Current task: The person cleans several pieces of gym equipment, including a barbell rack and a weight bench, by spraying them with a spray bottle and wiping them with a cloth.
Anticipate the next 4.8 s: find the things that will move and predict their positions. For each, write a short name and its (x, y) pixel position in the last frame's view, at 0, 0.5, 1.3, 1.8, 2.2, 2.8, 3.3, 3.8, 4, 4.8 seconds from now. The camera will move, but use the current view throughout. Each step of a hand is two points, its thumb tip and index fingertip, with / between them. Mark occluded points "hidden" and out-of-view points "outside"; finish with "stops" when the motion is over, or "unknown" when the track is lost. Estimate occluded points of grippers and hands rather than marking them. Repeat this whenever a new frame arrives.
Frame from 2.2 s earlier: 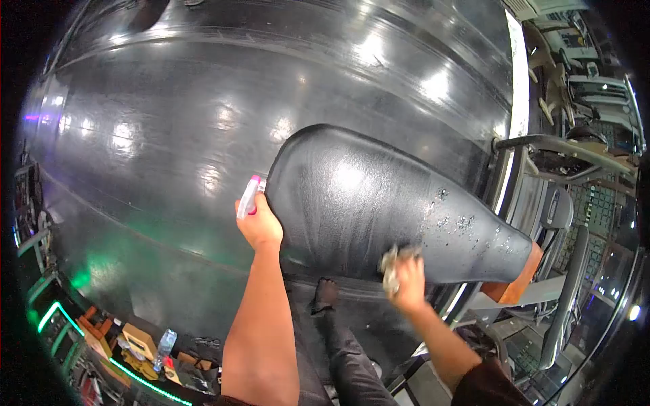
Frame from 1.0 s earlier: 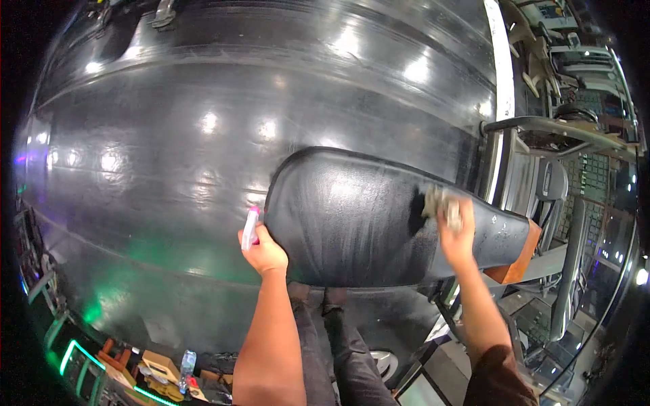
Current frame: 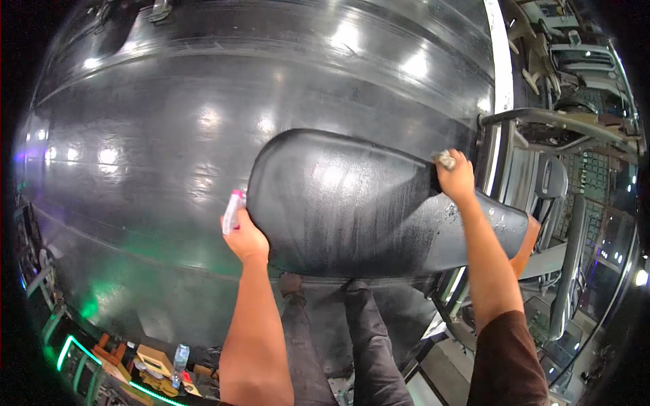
spray bottle with pink nozzle: (234, 210) (235, 213) (235, 213) (236, 214) (219, 245) (476, 217) (469, 218) stops
crumpled beige cloth: (444, 159) (442, 249) (465, 224) (428, 284) (459, 209) (498, 233) (436, 288) (486, 198) (454, 268) (459, 272)
left hand: (238, 206)/(240, 208) (243, 208)/(240, 207) (243, 207)/(239, 203) (247, 209)/(240, 205) (235, 228)/(222, 221) (487, 210)/(480, 213) (474, 212)/(475, 210) stops
right hand: (442, 163)/(446, 155) (441, 252)/(446, 246) (470, 228)/(470, 225) (428, 293)/(431, 279) (457, 222)/(464, 207) (496, 236)/(498, 231) (434, 300)/(438, 283) (482, 206)/(487, 194) (451, 282)/(454, 267) (454, 283)/(459, 268)

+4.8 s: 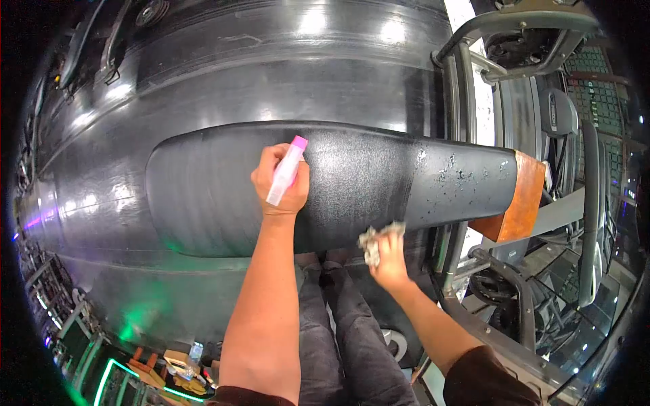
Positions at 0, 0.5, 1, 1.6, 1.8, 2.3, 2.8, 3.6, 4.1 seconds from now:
spray bottle with pink nozzle: (286, 171) (288, 171) (288, 170) (304, 157) (380, 177) (404, 189) (409, 189) stops
crumpled beige cloth: (376, 242) (408, 131) (385, 243) (395, 270) (433, 247) (416, 235) (454, 142) (469, 132) (439, 265)
left hand: (299, 155)/(291, 153) (300, 156)/(292, 152) (298, 154)/(290, 150) (319, 148)/(312, 153) (399, 167)/(391, 169) (412, 171)/(411, 165) (413, 171)/(410, 167) (421, 172)/(417, 168) (419, 170)/(415, 166)
right hand: (372, 257)/(373, 237) (409, 136)/(413, 118) (396, 249)/(389, 236) (400, 278)/(397, 265) (433, 251)/(436, 243) (414, 253)/(414, 232) (458, 149)/(460, 133) (470, 136)/(471, 127) (442, 267)/(440, 256)

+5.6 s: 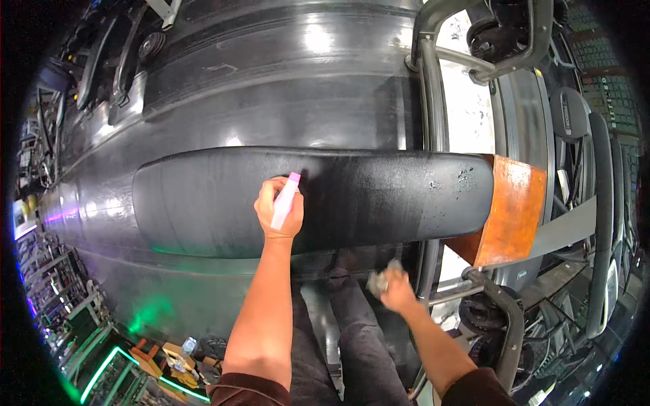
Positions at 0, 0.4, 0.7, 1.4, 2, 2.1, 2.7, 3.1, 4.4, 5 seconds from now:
spray bottle with pink nozzle: (285, 201) (328, 196) (289, 200) (281, 203) (374, 178) (406, 186) (415, 201) stops
crumpled beige cloth: (380, 280) (438, 159) (419, 207) (434, 158) (446, 191) (454, 143) (443, 235) (461, 164) (473, 188) (456, 282)
left hand: (292, 185)/(288, 183) (321, 192)/(312, 190) (302, 191)/(292, 190) (294, 188)/(288, 181) (396, 173)/(391, 168) (417, 179)/(412, 172) (418, 186)/(415, 178) stops
right hand: (382, 290)/(383, 271) (441, 164)/(448, 151) (415, 217)/(416, 201) (434, 172)/(440, 151) (450, 194)/(452, 190) (453, 147)/(462, 139) (448, 241)/(446, 234) (453, 176)/(459, 160) (479, 193)/(479, 185) (459, 272)/(456, 261)

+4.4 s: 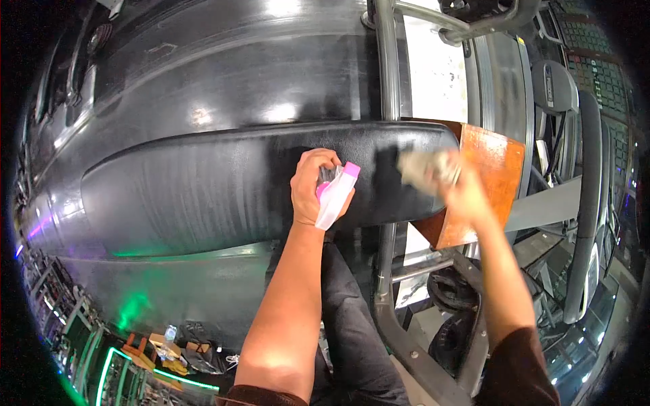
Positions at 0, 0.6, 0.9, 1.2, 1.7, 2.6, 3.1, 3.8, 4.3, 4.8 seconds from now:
spray bottle with pink nozzle: (336, 195) (335, 195) (333, 195) (335, 193) (338, 193) (336, 192) (333, 188) (297, 193) (298, 311) (329, 286)
crumpled beige cloth: (427, 170) (409, 275) (453, 129) (448, 189) (480, 171) (426, 177) (358, 214) (350, 216) (353, 275) (395, 213)
left hand: (341, 173)/(333, 162) (341, 173)/(331, 163) (341, 172)/(332, 162) (343, 170)/(334, 160) (341, 172)/(333, 160) (349, 169)/(340, 158) (351, 174)/(346, 162) (331, 204)/(320, 196) (313, 315)/(310, 304) (339, 295)/(337, 281)
right hand: (434, 177)/(434, 166) (413, 264)/(411, 249) (451, 145)/(454, 133) (441, 191)/(448, 180) (483, 165)/(483, 165) (410, 183)/(424, 176) (336, 239)/(352, 216) (335, 235)/(345, 219) (354, 271)/(360, 269) (391, 216)/(398, 207)

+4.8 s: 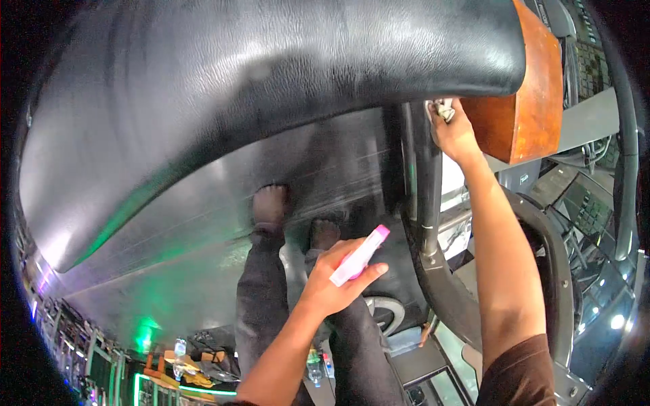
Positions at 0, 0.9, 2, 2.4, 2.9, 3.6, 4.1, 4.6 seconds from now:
spray bottle with pink nozzle: (359, 256) (370, 240) (323, 234) (322, 239) (320, 237) (316, 230) (326, 231) (327, 228)
crumpled beige cloth: (441, 110) (412, 115) (424, 218) (433, 127) (420, 245) (410, 188) (408, 173) (405, 156)
left hand: (382, 269)/(372, 242) (392, 254)/(379, 232) (345, 247)/(334, 225) (342, 255)/(331, 232) (336, 249)/(325, 224) (331, 243)/(320, 224) (339, 242)/(324, 224) (342, 240)/(328, 219)
right hand: (436, 115)/(442, 101) (430, 123)/(420, 99) (425, 239)/(425, 202) (436, 145)/(448, 113) (424, 240)/(441, 220) (421, 213)/(413, 194) (407, 108)/(406, 96) (430, 185)/(420, 165)

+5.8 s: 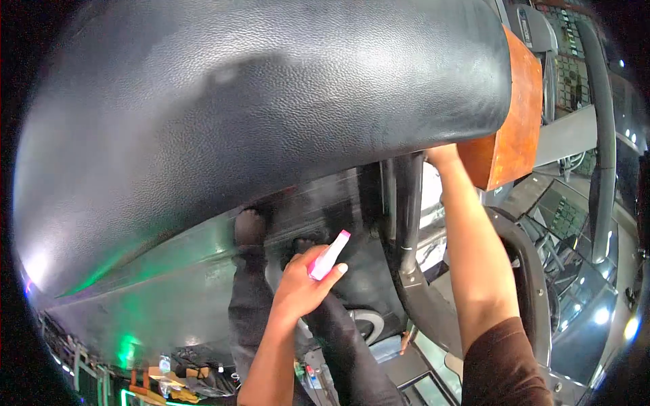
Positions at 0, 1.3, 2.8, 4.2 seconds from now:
spray bottle with pink nozzle: (329, 255) (322, 268) (293, 275) (283, 295)
crumpled beige cloth: hidden (411, 242) (418, 238) (358, 287)
left hand: (345, 270)/(332, 252) (342, 272)/(332, 255) (319, 283)/(308, 264) (311, 300)/(302, 285)
right hand: (418, 123)/(421, 113) (408, 243)/(423, 230) (423, 227)/(431, 222) (361, 302)/(364, 286)

